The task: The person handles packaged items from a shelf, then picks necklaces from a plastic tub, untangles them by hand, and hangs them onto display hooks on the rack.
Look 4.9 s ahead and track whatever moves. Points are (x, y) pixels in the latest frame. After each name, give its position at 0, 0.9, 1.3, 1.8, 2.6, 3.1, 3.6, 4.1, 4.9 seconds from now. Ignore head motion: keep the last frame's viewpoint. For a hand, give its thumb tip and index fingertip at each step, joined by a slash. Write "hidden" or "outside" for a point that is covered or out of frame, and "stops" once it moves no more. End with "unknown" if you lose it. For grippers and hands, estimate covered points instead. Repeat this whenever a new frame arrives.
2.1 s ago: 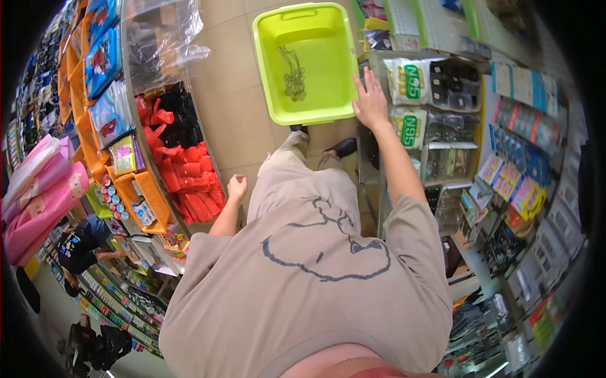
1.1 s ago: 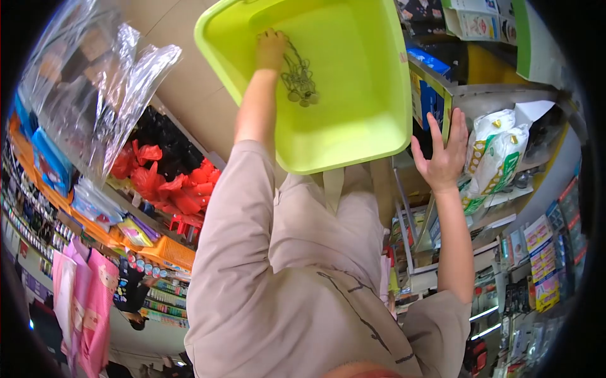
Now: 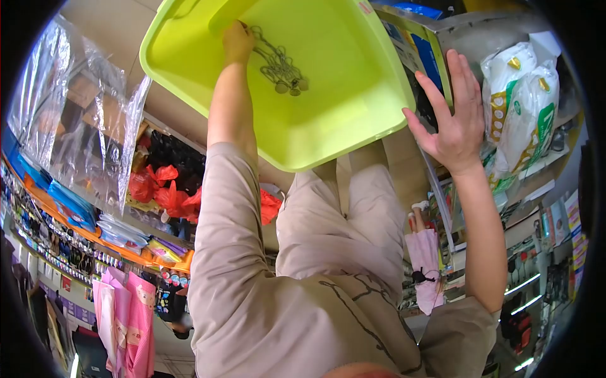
silver chain necklace with pendant: hidden (281, 61) (298, 115) (318, 203) (292, 290) (349, 137) (400, 160) (386, 136) (382, 132)
left hand: (249, 30)/(243, 25) (269, 41)/(260, 36) (302, 148)/(288, 107) (231, 286)/(196, 173) outside (379, 206)/(361, 153) (389, 127)/(415, 116) (385, 107)/(416, 112) (415, 175)/(423, 151)
right hand: (417, 104)/(424, 73) (426, 113)/(435, 85) (425, 115)/(433, 87) (424, 116)/(432, 89) (433, 124)/(444, 97) (425, 119)/(438, 90) (409, 135)/(434, 93) (405, 145)/(426, 91) (406, 151)/(427, 88)

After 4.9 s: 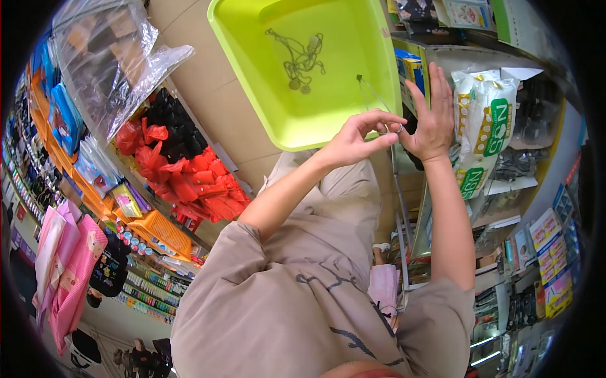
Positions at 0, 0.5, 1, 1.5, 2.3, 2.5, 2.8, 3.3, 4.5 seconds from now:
silver chain necklace with pendant: (376, 102) (379, 108) (376, 93) (378, 84) (383, 88) (387, 88) (393, 100) (388, 98) (377, 96)
silver chain necklace with pendant: hidden hidden hidden hidden (300, 46) (300, 38) (309, 47) (289, 76) (314, 120)
left hand: (395, 138)/(403, 125) (399, 153)/(407, 119) (288, 44)/(283, 41) (270, 31)/(272, 23) (283, 27)/(279, 29) (277, 24)/(284, 28) (292, 62)/(297, 63) (268, 94)/(283, 76) (317, 140)/(327, 142)

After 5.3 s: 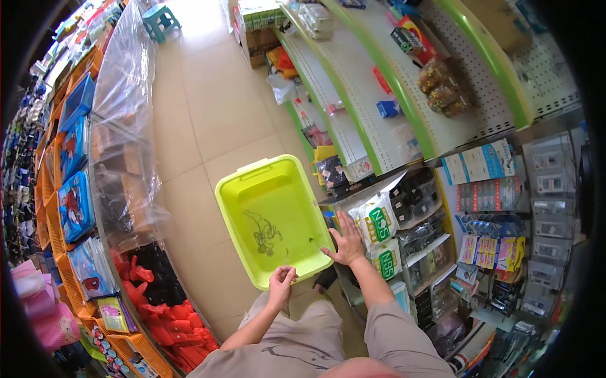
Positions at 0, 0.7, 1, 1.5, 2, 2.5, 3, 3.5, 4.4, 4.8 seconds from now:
silver chain necklace with pendant: (319, 247) (320, 284) (348, 368) outside outside hidden hidden (529, 337) hidden hidden
silver chain necklace with pendant: (286, 260) (277, 310) (296, 361) (343, 377) outside outside outside (399, 377) (432, 377) outside
left hand: (293, 269)/(293, 269) (277, 304)/(282, 304) (290, 352)/(294, 346) outside/(356, 373) outside outside outside outside outside/(433, 375) outside
right hand: (323, 248)/(333, 231) (324, 285)/(339, 279) (353, 372)/(349, 366) outside outside unknown

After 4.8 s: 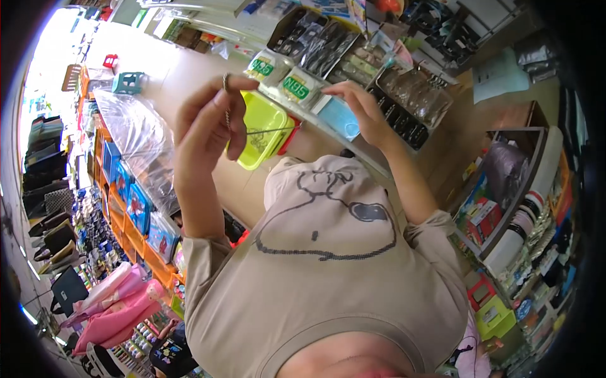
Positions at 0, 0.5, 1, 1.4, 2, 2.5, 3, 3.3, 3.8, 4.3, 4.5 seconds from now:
silver chain necklace with pendant: (256, 129) (249, 100) (276, 101) (301, 138) (362, 173) (499, 105) (524, 59) (516, 50) (501, 56) hidden hidden
left hand: (215, 93)/(250, 82) (137, 51)/(169, 25) (178, 53)/(219, 47) (292, 155)/(301, 156) (325, 147)/(327, 150) (520, 33)/(513, 23) unknown
right hand: (348, 92)/(330, 91) (322, 133)/(305, 135) (331, 155)/(321, 149) (312, 150)/(302, 139) (376, 177)/(368, 175) (548, 110)/(536, 101) unknown

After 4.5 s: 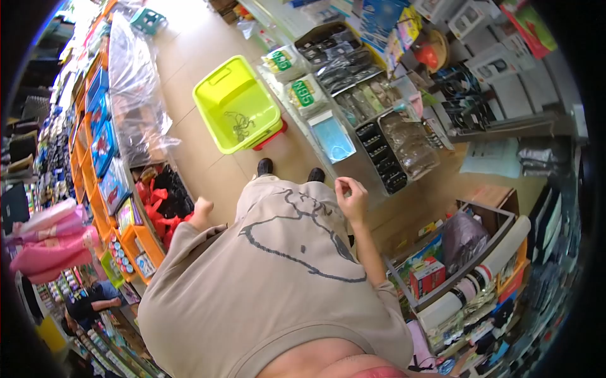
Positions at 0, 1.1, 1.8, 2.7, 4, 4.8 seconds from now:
silver chain necklace with pendant: hidden hidden hidden (244, 119) (195, 90) (162, 73)
left hand: (212, 200)/(209, 201) (217, 182)/(217, 183) (234, 125)/(235, 127) (243, 112)/(242, 116) (190, 98)/(192, 87) (111, 61)/(120, 45)
right hand: (338, 182)/(340, 181) (277, 142)/(282, 118) (270, 130)/(280, 118) (286, 217)/(288, 219) (289, 177)/(292, 177) (192, 103)/(197, 91)

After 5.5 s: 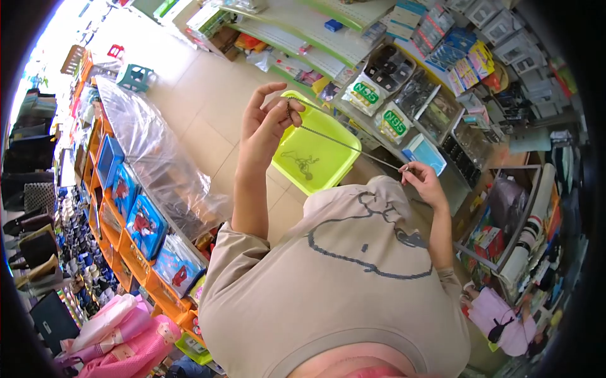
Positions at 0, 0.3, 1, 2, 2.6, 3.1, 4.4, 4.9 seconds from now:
silver chain necklace with pendant: (348, 146) (362, 147) (387, 145) (484, 201) (552, 193) (568, 152) (561, 139) hidden
left hand: (283, 104)/(284, 84) (300, 103)/(304, 80) (383, 155)/(396, 144) (484, 193)/(481, 188) (562, 174)/(561, 169) (579, 136)/(578, 132) (568, 130)/(568, 122) (397, 165)/(393, 162)
right hand: (405, 174)/(401, 171) (414, 180)/(412, 176) (389, 178)/(394, 156) (492, 202)/(489, 199) (561, 187)/(563, 184) (580, 147)/(579, 144) (570, 131)/(570, 128) (511, 171)/(511, 167)

